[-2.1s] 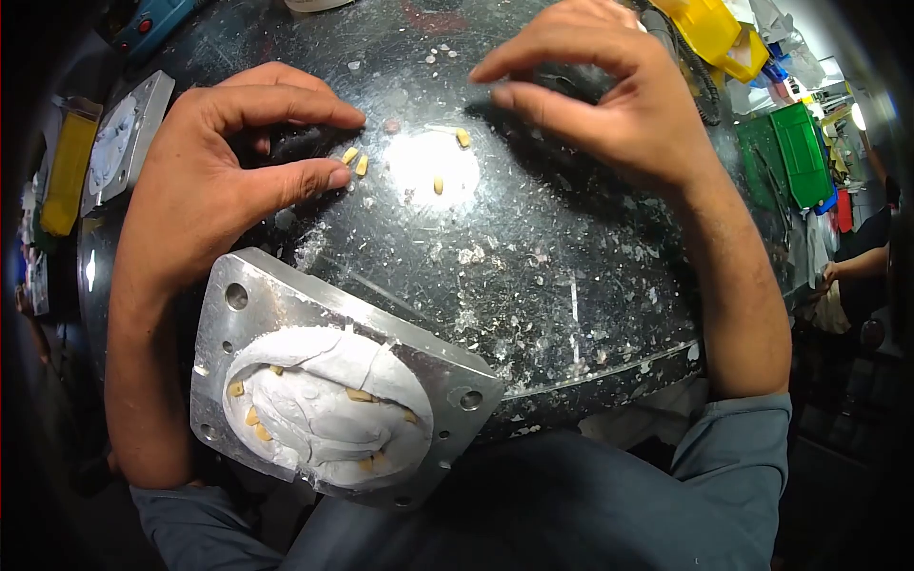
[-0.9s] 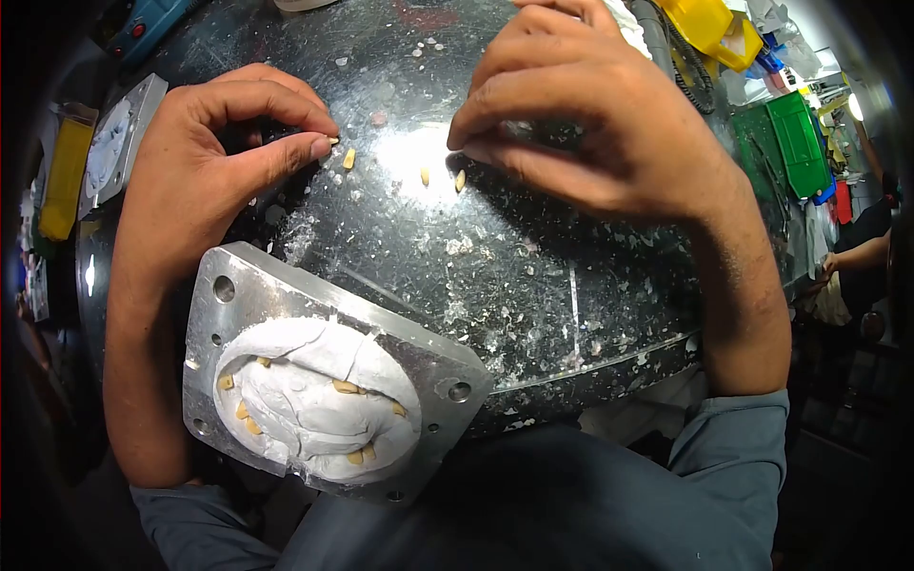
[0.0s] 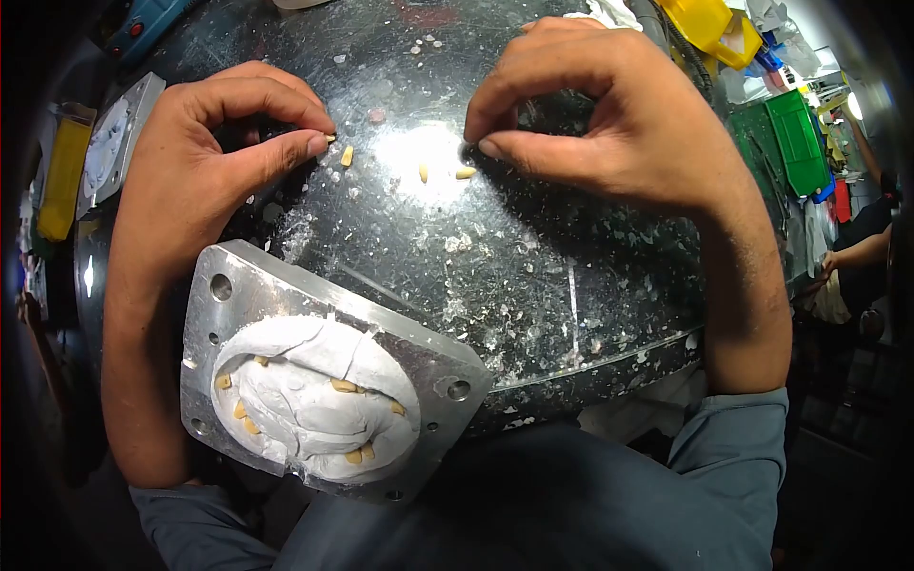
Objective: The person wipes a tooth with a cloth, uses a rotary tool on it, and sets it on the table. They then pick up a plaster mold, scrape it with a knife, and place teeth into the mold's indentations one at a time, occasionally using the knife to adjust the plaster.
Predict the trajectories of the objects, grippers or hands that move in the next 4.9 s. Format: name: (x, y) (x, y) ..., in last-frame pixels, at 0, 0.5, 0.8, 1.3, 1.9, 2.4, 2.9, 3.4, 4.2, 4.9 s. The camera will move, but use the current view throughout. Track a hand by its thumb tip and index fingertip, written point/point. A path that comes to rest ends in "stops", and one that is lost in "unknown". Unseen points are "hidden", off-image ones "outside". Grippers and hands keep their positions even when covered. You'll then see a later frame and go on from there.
small yellowish denture tooth: (330, 138) (330, 138) (330, 137) (329, 138) (329, 138) (329, 139) (330, 138) (328, 133) (318, 76) (283, 31)
narrow yellowish denture tooth: (466, 174) (466, 174) (466, 174) (466, 174) (466, 174) (442, 169) (440, 168) stops
left hand: (314, 153)/(314, 131) (315, 153)/(315, 131) (313, 151)/(312, 132) (312, 152)/(312, 131) (315, 152)/(313, 131) (314, 152)/(313, 132) (314, 153)/(315, 131) (306, 147)/(308, 130) (262, 68)/(311, 62) (217, 43)/(284, 22)
right hand: (496, 157)/(484, 130) (464, 158)/(462, 142) (462, 128)/(456, 124) (461, 150)/(468, 143) (484, 179)/(493, 152) (466, 183)/(474, 157) (469, 178)/(473, 156) (461, 184)/(471, 160) (379, 81)/(383, 50) (366, 139)/(355, 128)

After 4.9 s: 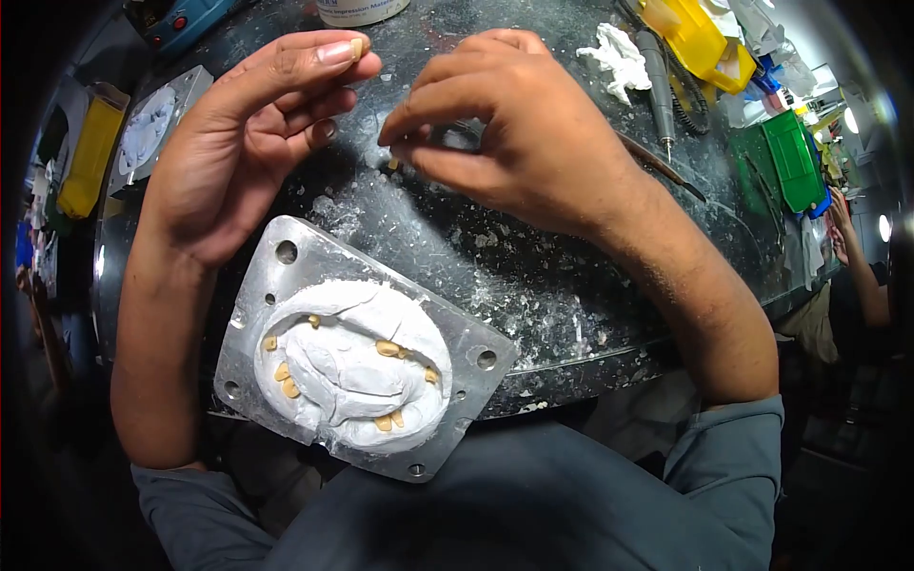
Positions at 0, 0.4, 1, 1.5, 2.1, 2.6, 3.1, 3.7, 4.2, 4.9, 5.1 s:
small yellowish denture tooth: (356, 47) (360, 46) (356, 52) (361, 71) (358, 95) (350, 111) (343, 126) hidden hidden (337, 122) (335, 119)
small yellowish denture tooth: (393, 164) (387, 168) hidden hidden hidden hidden (474, 147) (467, 143) (474, 134) (485, 120) (488, 116)
left hand: (302, 46)/(352, 39) (306, 50)/(361, 38) (311, 53)/(356, 41) (337, 68)/(369, 50) (348, 95)/(368, 83) (344, 83)/(369, 76) (328, 43)/(391, 72) unknown
right hand: (416, 146)/(406, 137) (420, 165)/(407, 154) (533, 109)/(531, 86) (519, 110)/(507, 92) (480, 147)/(468, 132) (477, 136)/(477, 126) (487, 123)/(484, 108) (484, 148)/(487, 125) (491, 138)/(490, 121) (501, 115)/(484, 91) (504, 117)/(474, 83)

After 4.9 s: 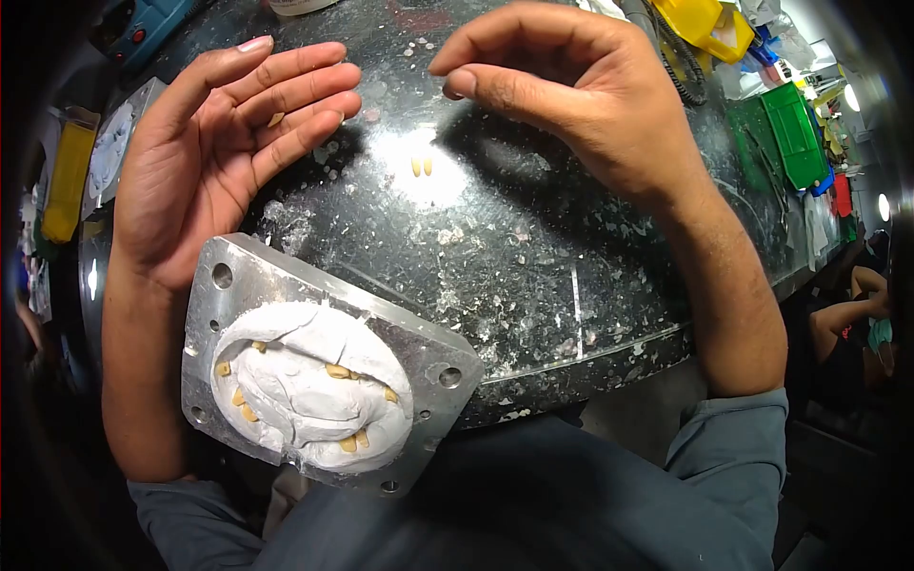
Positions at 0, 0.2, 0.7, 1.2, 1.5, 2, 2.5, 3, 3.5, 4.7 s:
small yellowish denture tooth: (437, 98) (440, 93) (446, 96) (447, 89) (430, 106) (409, 127) stops
left hand: (244, 33)/(331, 53) (242, 34)/(328, 52) (240, 33)/(323, 49) (242, 33)/(326, 51) (244, 61)/(332, 51) (250, 88)/(335, 53) (243, 75)/(333, 54) (245, 77)/(337, 57) (245, 67)/(336, 53) unknown
right hand: (452, 90)/(435, 65) (456, 92)/(424, 57) (459, 104)/(412, 45) (453, 98)/(430, 63) (428, 112)/(421, 94) (419, 105)/(423, 87) (417, 100)/(421, 91) (424, 121)/(428, 102) (424, 107)/(425, 90) (438, 93)/(437, 80)

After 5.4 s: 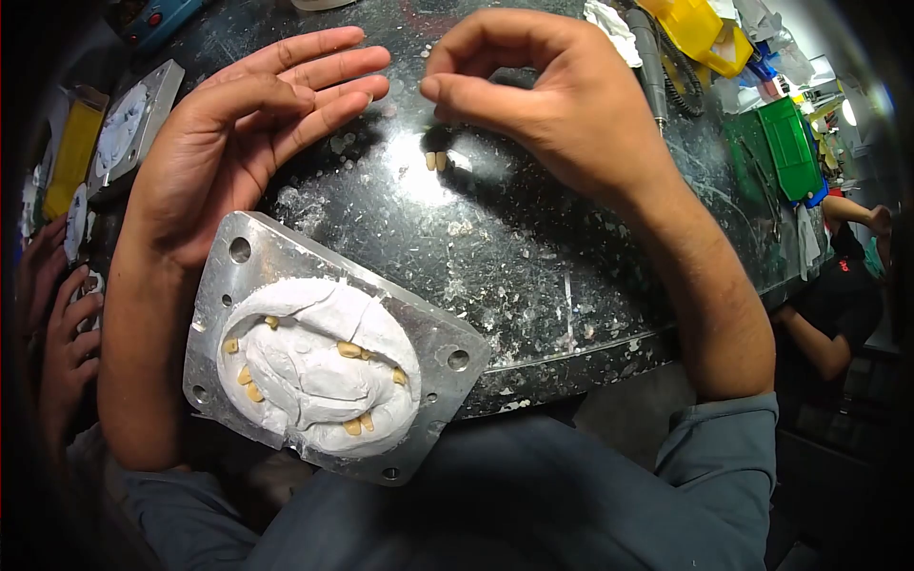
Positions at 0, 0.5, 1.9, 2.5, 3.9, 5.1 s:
small yellowish denture tooth: hidden (305, 123) (342, 113) hidden hidden (461, 6)
left hand: (295, 94)/(352, 37) (329, 54)/(367, 53) outside/(382, 23) outside (377, 64)/(396, 49) (409, 3)/outside
right hand: (431, 95)/(431, 94) (431, 81)/(403, 70) (393, 89)/(377, 47) (378, 101)/(370, 67) (493, 36)/(480, 24) (477, 18)/(469, 3)

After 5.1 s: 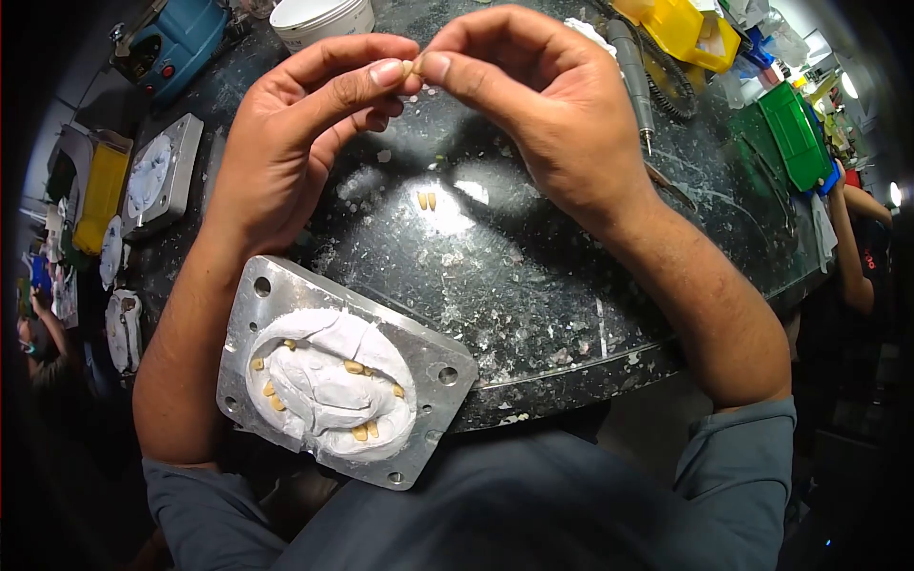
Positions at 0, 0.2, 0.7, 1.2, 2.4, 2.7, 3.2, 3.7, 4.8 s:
small yellowish denture tooth: (418, 64) (438, 46) (438, 38) (436, 39) (443, 43) (419, 87) (324, 192) hidden (264, 352)
small yellowish denture tooth: (406, 67) (402, 66) (386, 63) (386, 61) (392, 46) (293, 54) (260, 114) hidden hidden
left hand: (375, 68)/(406, 43) (366, 70)/(391, 33) (349, 65)/(379, 16) (344, 68)/(374, 17) (324, 65)/(366, 27) (235, 97)/(273, 40) (216, 161)/(251, 89) (222, 150)/(247, 96) (165, 194)/(214, 138)
right hand: (432, 74)/(428, 58) (446, 64)/(438, 45) (445, 76)/(440, 48) (447, 79)/(442, 48) (469, 62)/(485, 20) (464, 97)/(446, 47) (358, 203)/(337, 155) (360, 195)/(336, 150) (281, 330)/(236, 343)

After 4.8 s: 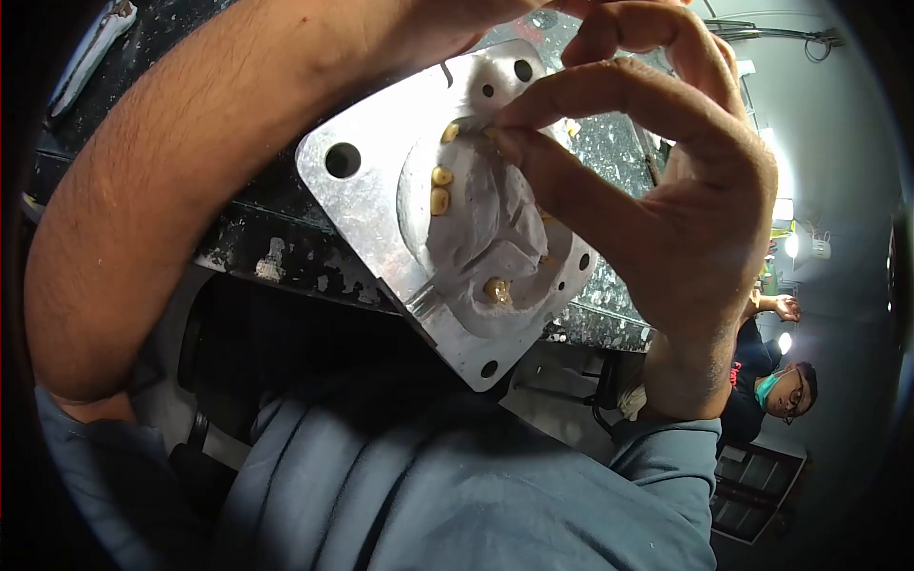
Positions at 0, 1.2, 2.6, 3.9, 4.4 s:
left hand: outside/(687, 9) outside outside outside outside
right hand: (516, 127)/(495, 88) (524, 110)/(521, 71) (491, 104)/(506, 63) (650, 19)/outside (653, 32)/(687, 13)

